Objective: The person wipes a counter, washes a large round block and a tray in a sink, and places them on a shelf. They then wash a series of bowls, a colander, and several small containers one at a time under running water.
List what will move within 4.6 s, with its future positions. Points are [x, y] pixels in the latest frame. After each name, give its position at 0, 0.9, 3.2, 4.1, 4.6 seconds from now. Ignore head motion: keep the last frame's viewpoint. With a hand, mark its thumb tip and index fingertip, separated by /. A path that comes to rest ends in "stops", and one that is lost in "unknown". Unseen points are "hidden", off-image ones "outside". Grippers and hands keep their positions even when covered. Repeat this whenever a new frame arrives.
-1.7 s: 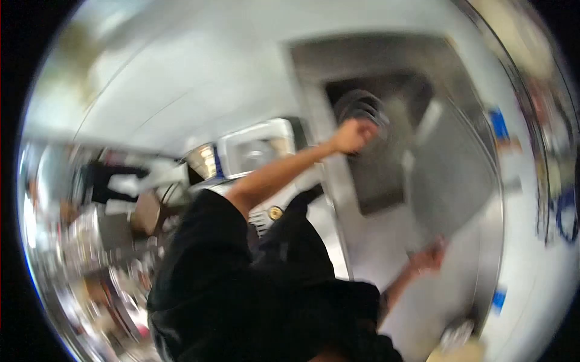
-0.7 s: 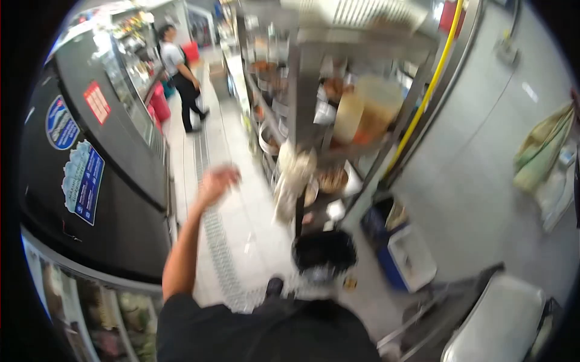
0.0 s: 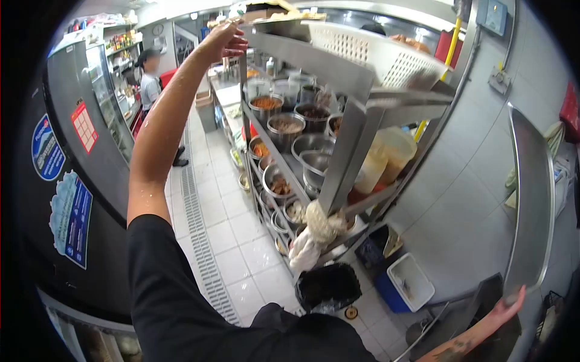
rectangular metal tray: [530, 199] [404, 30] hidden hidden hidden
perforated steel colander: [459, 334] [459, 334] [459, 334] [453, 335] [489, 344]
left hand: [242, 19]/[243, 31] [255, 9]/[254, 11] [443, 212]/[446, 198] [477, 323]/[476, 322] [503, 338]/[503, 338]
right hand: [520, 289]/[528, 281] [468, 23]/[464, 24] outside outside outside

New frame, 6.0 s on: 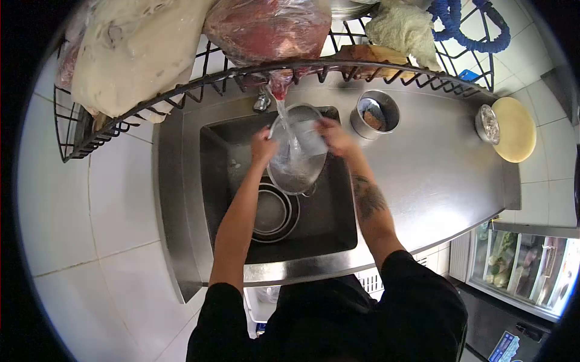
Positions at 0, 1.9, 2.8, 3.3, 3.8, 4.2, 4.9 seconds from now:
perforated steel colander: [297, 150] [271, 166] [272, 182] [275, 180] [259, 174] [278, 177] [243, 199]
gray-green sponge: [311, 138] [277, 148] [267, 157] [262, 163] [287, 203] [301, 224] [350, 243]
left hand: [273, 135]/[276, 131] [241, 164]/[244, 168] [247, 173]/[249, 187] [243, 170]/[250, 175] [229, 155]/[233, 157] [281, 138]/[278, 138] [226, 145]/[219, 147]
right hand: [315, 122]/[312, 120] [286, 163]/[274, 147] [282, 143]/[280, 138] [262, 174]/[265, 161] [300, 167]/[289, 167] [300, 217]/[296, 222] [346, 237]/[339, 241]

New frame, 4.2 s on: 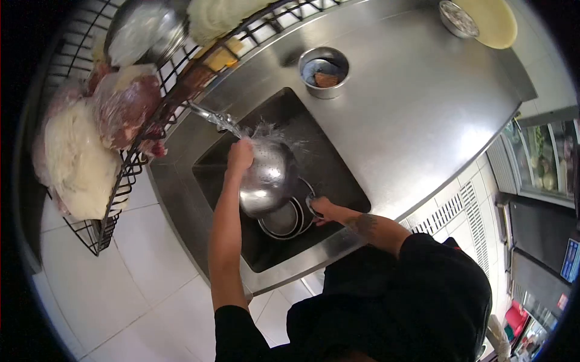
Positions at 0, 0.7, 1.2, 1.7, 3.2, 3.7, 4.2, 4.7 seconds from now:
perforated steel colander: [266, 176] [239, 212] [360, 141] [381, 134] stops
cylindrical steel container: [324, 72] [324, 72] [324, 72] [324, 72] [327, 69] [250, 143] [246, 162] [267, 155]
gray-green sponge: [314, 206] [350, 210] [352, 229] [367, 142] [327, 67] [300, 99] [274, 133] [252, 165]
blue-gray cloth: [314, 70] [314, 70] [314, 70] [314, 70] hidden hidden hidden [249, 158]
wide steel bowl: [286, 210] [286, 210] [286, 210] [281, 202] [244, 185] [252, 184] stops
left hand: [249, 143]/[248, 144] [203, 177]/[201, 180] [352, 182]/[352, 179] [257, 181]/[251, 174] [237, 199]/[235, 195] [263, 138]/[257, 121] [265, 162]/[257, 143] [237, 172]/[230, 166]
right hand: [311, 200]/[311, 205] [350, 205]/[345, 211] [350, 225]/[347, 227] [371, 137]/[361, 117] [347, 71]/[353, 68] [261, 122]/[262, 119] [249, 144]/[249, 139] [274, 141]/[276, 139]

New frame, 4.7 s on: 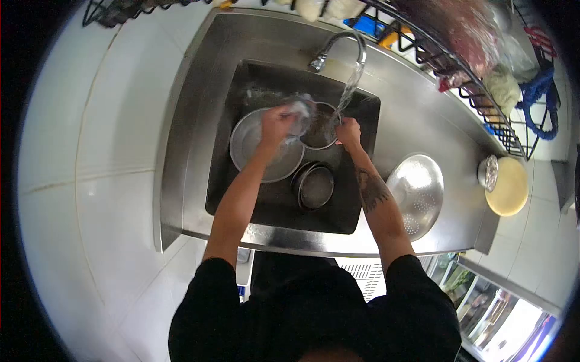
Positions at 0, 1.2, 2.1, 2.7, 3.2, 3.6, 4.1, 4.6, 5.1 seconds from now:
cylindrical steel container: [319, 126] [309, 125] [323, 119] [307, 128] [328, 126] [320, 134] [336, 126] [342, 141] [324, 145]
gray-green sponge: [292, 118] [223, 163] [253, 149] [241, 147] [327, 134] [324, 139] [330, 125] hidden hidden
blue-gray cloth: [302, 111] [242, 162] [276, 152] [264, 151] [330, 111] [334, 115] [340, 120] [345, 124] [334, 141]
brown scouring pad: hidden [230, 154] [263, 142] [250, 134] hidden hidden hidden hidden hidden
left hand: [296, 115]/[294, 104] [225, 160]/[232, 148] [246, 142]/[262, 134] [241, 136]/[261, 126] [322, 121]/[325, 103] [300, 129]/[305, 114] [315, 124]/[316, 105] [323, 140]/[318, 128] [306, 148]/[302, 133]
right hand: [338, 124]/[338, 123] [328, 128]/[330, 124] [332, 119]/[336, 109] [305, 143]/[303, 137] [343, 135]/[346, 127] [349, 127]/[354, 119] [344, 118]/[345, 115] [371, 115]/[361, 110] [358, 126]/[344, 115]

